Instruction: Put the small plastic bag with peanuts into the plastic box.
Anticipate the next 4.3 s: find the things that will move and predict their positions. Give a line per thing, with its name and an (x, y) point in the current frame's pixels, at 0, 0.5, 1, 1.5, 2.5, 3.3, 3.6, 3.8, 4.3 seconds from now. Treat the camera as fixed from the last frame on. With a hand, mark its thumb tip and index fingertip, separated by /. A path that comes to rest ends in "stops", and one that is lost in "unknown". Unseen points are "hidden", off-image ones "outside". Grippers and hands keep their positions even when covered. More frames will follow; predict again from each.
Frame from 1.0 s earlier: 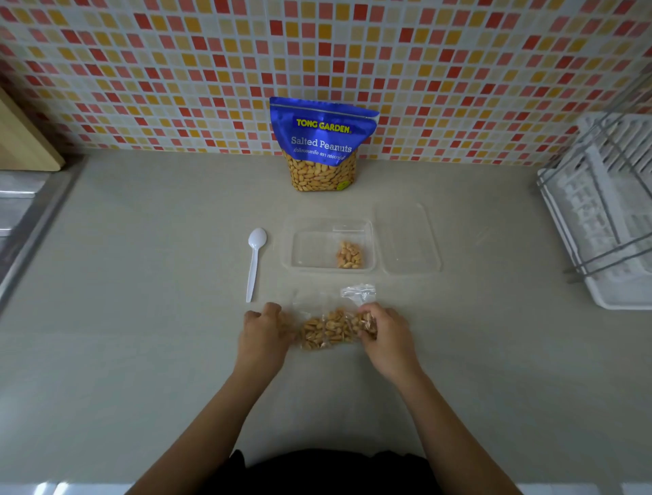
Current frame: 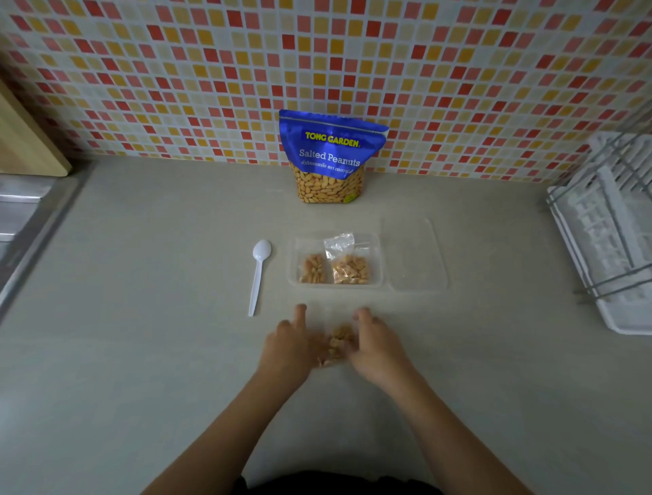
small clear bag of peanuts: (321, 347) (321, 319) (326, 266) (328, 282) (313, 283) stops
small clear bag of peanuts: (343, 339) (354, 318) (346, 263) (343, 280) stops
clear plastic lid: (414, 254) (414, 254) (414, 254) (414, 254) (435, 246) (335, 276) stops
clear plastic box: (335, 260) (335, 260) (335, 260) (335, 273) (333, 279) stops
left hand: (319, 333)/(306, 304) (313, 311)/(319, 295) (308, 258)/(312, 244) (311, 283)/(317, 279) (293, 250)/(276, 240) (287, 275)/(284, 264) (280, 278)/(282, 272) (274, 289)/(283, 285) (278, 274)/(279, 260)
right hand: (345, 336)/(352, 315) (353, 319)/(357, 294) (354, 261)/(350, 249) (355, 280)/(339, 263) (454, 255)/(477, 244) (386, 272)/(387, 252) (380, 275)/(384, 256) (379, 271)/(383, 251) (372, 268)/(381, 252)

